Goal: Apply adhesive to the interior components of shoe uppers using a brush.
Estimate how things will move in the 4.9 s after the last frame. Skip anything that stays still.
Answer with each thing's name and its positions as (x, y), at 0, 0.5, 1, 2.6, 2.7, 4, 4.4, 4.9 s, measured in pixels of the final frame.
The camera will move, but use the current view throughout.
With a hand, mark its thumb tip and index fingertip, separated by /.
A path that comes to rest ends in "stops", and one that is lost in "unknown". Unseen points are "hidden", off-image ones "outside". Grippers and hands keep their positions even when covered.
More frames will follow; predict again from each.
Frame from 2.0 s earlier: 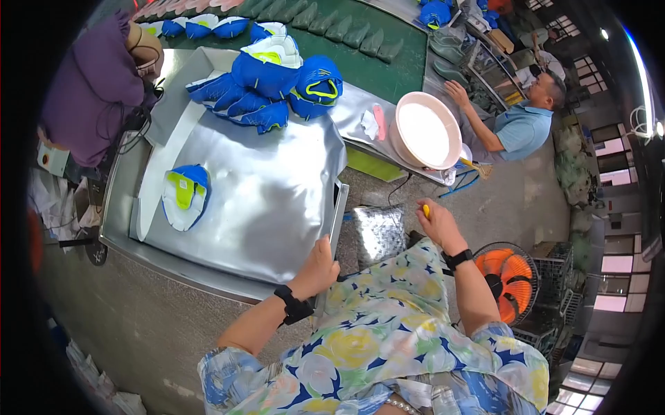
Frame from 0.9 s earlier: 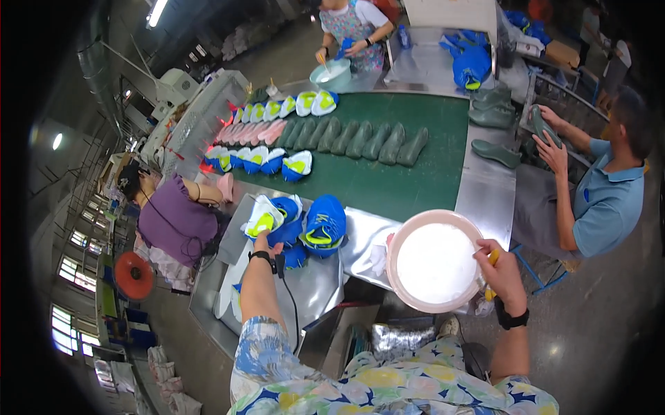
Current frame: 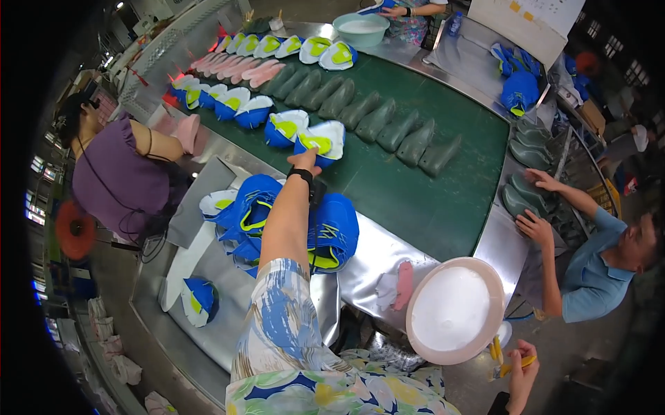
yellow-handled glue brush: (519, 364) (530, 341) (518, 352) (507, 358) (509, 357) (515, 347) (507, 346) (495, 337)
blue shoe upper: (320, 142) (298, 144) stops
blue shoe upper: (331, 230) (335, 226) (350, 156) (340, 159) stops
blue shoe upper: hidden hidden (322, 238) (366, 179) (388, 176) (372, 190) stops
blue shoe upper: (199, 301) (199, 301) (199, 301) (199, 301) (199, 301) (199, 301) (199, 301) (214, 291)
left hand: (317, 145)/(297, 156) (323, 240)/(333, 228) (335, 157)/(340, 155) (359, 189)/(361, 189) (381, 207)/(374, 202) (383, 226)/(388, 203) (286, 249)/(275, 232) (203, 303)/(202, 295)
right hand: (516, 350)/(519, 343) (527, 328)/(528, 318) (516, 342)/(517, 335) (501, 350)/(505, 340) (502, 349)/(506, 340) (513, 336)/(515, 327) (507, 334)/(509, 324) (506, 328)/(504, 322)

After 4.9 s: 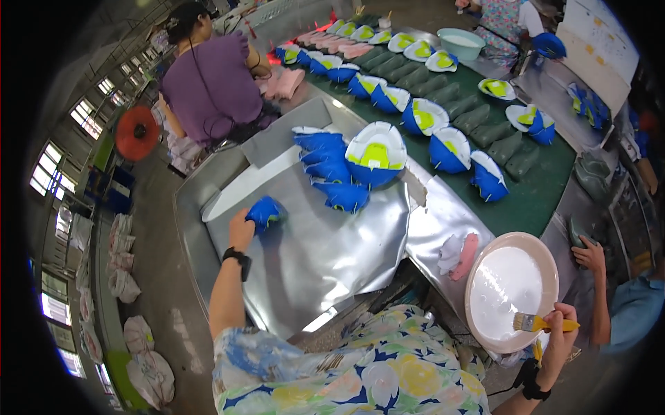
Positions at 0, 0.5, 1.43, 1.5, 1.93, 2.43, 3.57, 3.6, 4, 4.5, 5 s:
yellow-handled glue brush: (544, 324) (527, 321) (495, 304) (501, 307) (557, 294) (557, 301) (554, 311) (552, 312) (531, 299) (538, 291) (534, 308)
blue shoe upper: (265, 214) (331, 285) (354, 236) (384, 240) (520, 298) (551, 288) (513, 315) (514, 317) (521, 320) (508, 324) (518, 272)
left hand: (248, 220)/(250, 213) (331, 261)/(333, 251) (314, 199)/(324, 192) (324, 176)/(346, 173) (495, 202)/(498, 209) (507, 192)/(520, 207) (486, 255)/(490, 269) (487, 260)/(490, 276) (489, 277)/(490, 295) (479, 265)/(487, 266) unknown
right hand: (558, 311)/(555, 308) (537, 316)/(537, 309) (481, 308)/(490, 302) (491, 309)/(500, 304) (553, 296)/(559, 292) (557, 296)/(556, 299) (541, 322)/(556, 316) (538, 324)/(554, 318) (519, 307)/(532, 302) (539, 286)/(541, 289) (537, 305)/(538, 308)

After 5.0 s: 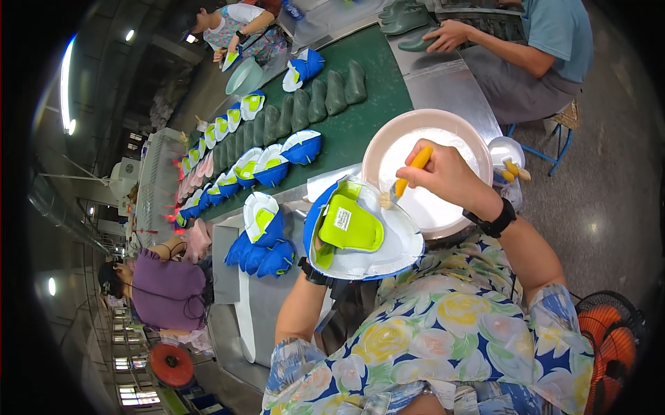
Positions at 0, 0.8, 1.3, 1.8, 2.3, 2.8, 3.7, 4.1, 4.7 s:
yellow-handled glue brush: (406, 177) (444, 158) (455, 168) (433, 180) (437, 185) (448, 186) (441, 190) (435, 187) (414, 190)
blue shoe upper: (343, 192) (322, 146) (317, 144) stops
blue shoe upper: (263, 219) (263, 219) (263, 219) (269, 207) (311, 236) (317, 211) (298, 205) stops
blue shoe upper: hidden hidden (277, 261) (277, 261) (277, 261) (277, 261) (270, 266) (317, 273) (292, 266)
right hand: (401, 174)/(414, 170) (450, 165)/(452, 155) (464, 166)/(464, 158) (438, 181)/(439, 169) (441, 186)/(442, 175) (452, 188)/(453, 177) (447, 190)/(446, 180) (440, 187)/(439, 175) (411, 202)/(412, 191)

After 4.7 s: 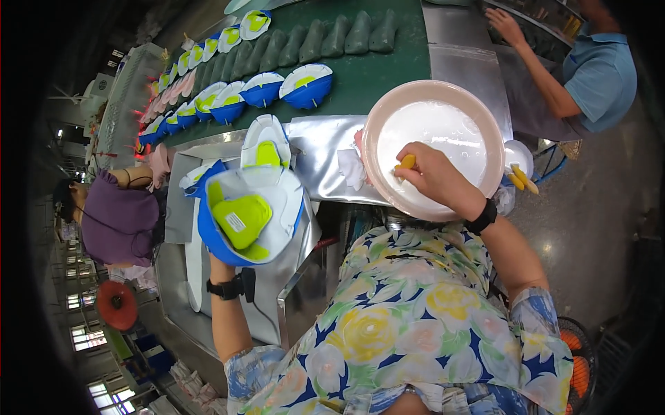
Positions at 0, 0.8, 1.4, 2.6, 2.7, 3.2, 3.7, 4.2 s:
yellow-handled glue brush: (406, 163) (468, 108) (436, 139) (455, 145) (463, 133) (451, 127) (498, 152) (494, 135)
blue shoe upper: (250, 215) (371, 127) (349, 104) hidden hidden hidden (347, 91) (331, 73)
left hand: (243, 217)/(234, 199) (323, 98)/(346, 82) (348, 111)/(342, 89) unknown
right hand: (399, 175)/(404, 164) (463, 109)/(471, 101) (442, 125)/(444, 134) (452, 142)/(459, 138) (460, 143)/(464, 134) (451, 136)/(460, 123) (504, 150)/(508, 143) (506, 132)/(508, 125)

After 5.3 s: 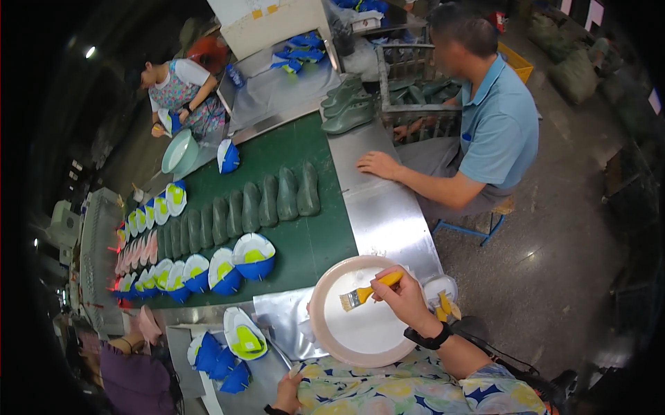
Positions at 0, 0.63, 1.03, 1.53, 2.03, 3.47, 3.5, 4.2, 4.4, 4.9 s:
yellow-handled glue brush: (370, 290) (381, 292) (385, 306) (365, 318) (361, 326) (368, 323) (364, 326) (364, 313) (370, 320) (359, 322)
blue shoe upper: (236, 378) (236, 378) (233, 375) (273, 389) (247, 385) (309, 326) (310, 331) (323, 346) (327, 347) (323, 329)
left hand: (311, 383)/(312, 373) (263, 364)/(257, 361) (248, 373)/(231, 359) (266, 400)/(250, 395) (230, 385)/(226, 374) (281, 314)/(298, 310) (287, 316)/(304, 312) (303, 329)/(318, 313) (298, 328)/(309, 310) (275, 324)/(285, 308)
right hand: (374, 286)/(377, 279) (386, 287)/(386, 279) (385, 303)/(386, 296) (362, 320)/(367, 311) (359, 336)/(359, 325) (368, 327)/(373, 314) (366, 330)/(372, 317) (360, 316)/(366, 308) (368, 329)/(373, 320) (361, 328)/(368, 316)

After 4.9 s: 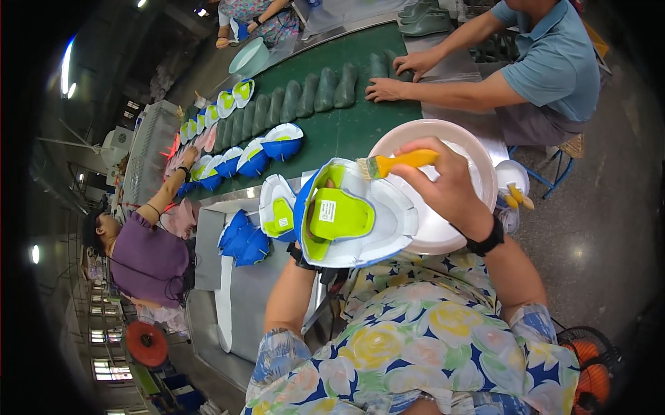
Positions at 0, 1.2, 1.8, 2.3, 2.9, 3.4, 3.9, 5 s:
yellow-handled glue brush: (396, 163) (440, 191) (444, 196) (456, 198) (431, 205) (442, 186) (411, 207) (428, 151)
blue shoe upper: (277, 207) (277, 207) (312, 158) (342, 129) stops
blue shoe upper: (355, 214) (298, 138) stops
blue shoe upper: (253, 247) (253, 247) (253, 247) (253, 247) (257, 231) (299, 245) (251, 257) (356, 204)
blue shoe upper: hidden (244, 240) (244, 240) (244, 240) (274, 228) (307, 216) (270, 233) (270, 233)
left hand: (302, 197)/(319, 183) (288, 173)/(283, 170) (330, 196)/(332, 190) (308, 168)/(290, 147) (249, 237)/(242, 231) (294, 272)/(288, 250) (246, 253)/(231, 244) (341, 182)/(342, 163)
right hand: (397, 174)/(408, 156) (442, 183)/(446, 177) (447, 189)/(451, 182) (462, 188)/(466, 184) (429, 202)/(436, 196) (439, 184)/(446, 179) (406, 211)/(413, 200) (427, 156)/(434, 144)

